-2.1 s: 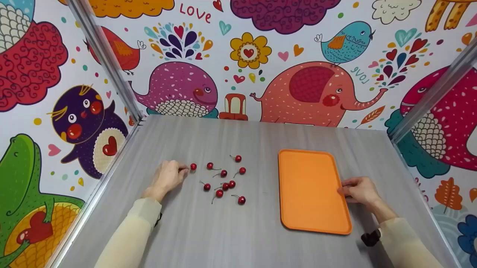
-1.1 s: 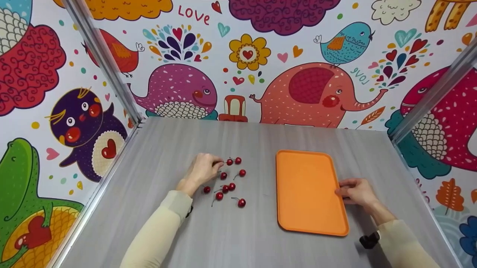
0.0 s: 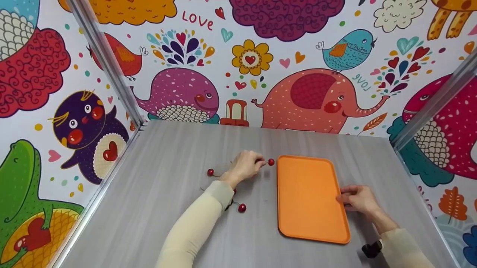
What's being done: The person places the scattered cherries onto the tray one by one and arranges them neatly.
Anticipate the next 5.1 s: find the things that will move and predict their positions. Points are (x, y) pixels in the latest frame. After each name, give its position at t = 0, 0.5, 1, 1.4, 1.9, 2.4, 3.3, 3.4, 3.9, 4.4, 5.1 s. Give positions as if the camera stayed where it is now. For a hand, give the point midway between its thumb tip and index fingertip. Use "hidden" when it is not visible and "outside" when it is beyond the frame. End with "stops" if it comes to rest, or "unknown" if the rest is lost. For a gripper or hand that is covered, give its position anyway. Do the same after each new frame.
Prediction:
red cherry with stem: (271, 162) (295, 160) (311, 169) (319, 177) (319, 172) (319, 169) stops
left hand: (266, 166) (290, 164) (308, 172) (314, 180) (315, 175) (313, 174) (309, 165) (308, 164) (299, 165) (271, 172) (242, 179)

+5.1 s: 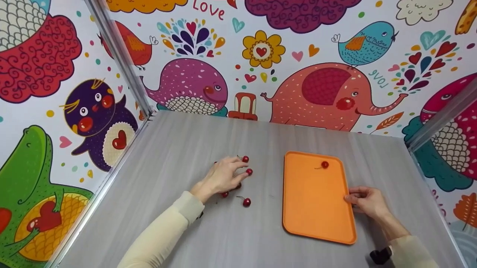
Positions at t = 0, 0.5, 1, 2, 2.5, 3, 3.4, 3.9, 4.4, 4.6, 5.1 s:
red cherry with stem: (212, 186) (212, 186) (212, 186) (217, 180) (217, 179) (221, 177) (230, 175) (249, 172) (265, 169) (272, 169) (287, 169)
left hand: (248, 174) (223, 177) (206, 183) (206, 185) (208, 182) (212, 179) (222, 176) (241, 171) (258, 169) (264, 169) (278, 169)

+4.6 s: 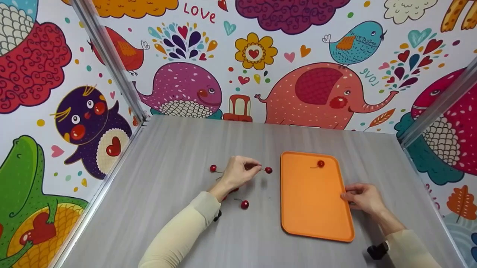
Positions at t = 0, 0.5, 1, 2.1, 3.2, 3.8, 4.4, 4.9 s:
red cherry with stem: (268, 170) (283, 169) (299, 167) (322, 176) stops
left hand: (261, 170) (275, 170) (292, 167) (314, 176) (311, 175) (302, 169) (277, 168) (254, 162)

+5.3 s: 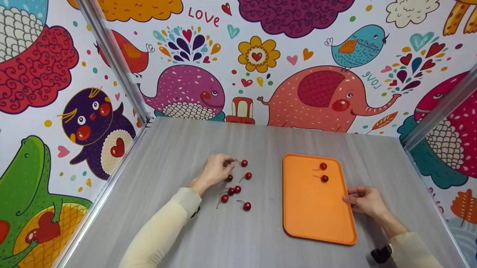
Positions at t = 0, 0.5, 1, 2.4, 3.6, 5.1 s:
red cherry with stem: (230, 178) (230, 178) (230, 178) (224, 178) (234, 173) (280, 178)
left hand: (234, 167) (223, 179) (225, 183) (218, 183) (228, 176) (273, 180)

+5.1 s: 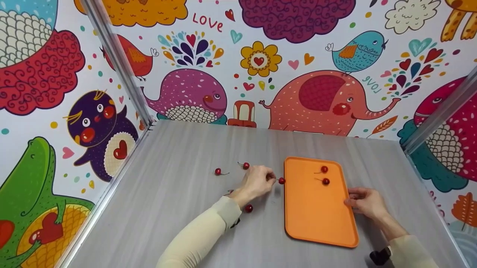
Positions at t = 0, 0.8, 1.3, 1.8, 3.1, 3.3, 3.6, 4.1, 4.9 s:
red cherry with stem: (282, 181) (301, 188) (310, 187) (319, 189) (327, 194) stops
left hand: (275, 183) (294, 189) (303, 189) (311, 190) (321, 196) (321, 196) (321, 196) (320, 197) (309, 190)

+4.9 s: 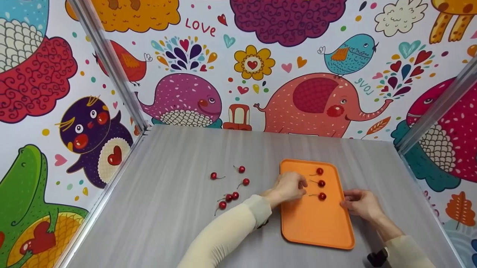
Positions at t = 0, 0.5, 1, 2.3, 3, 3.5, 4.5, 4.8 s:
red cherry with stem: (213, 176) (213, 176) (213, 176) (213, 176) hidden hidden (225, 186) (225, 187)
left hand: (305, 192) (290, 187) (265, 181) (216, 184) (222, 177) (222, 178) (220, 179) (215, 183)

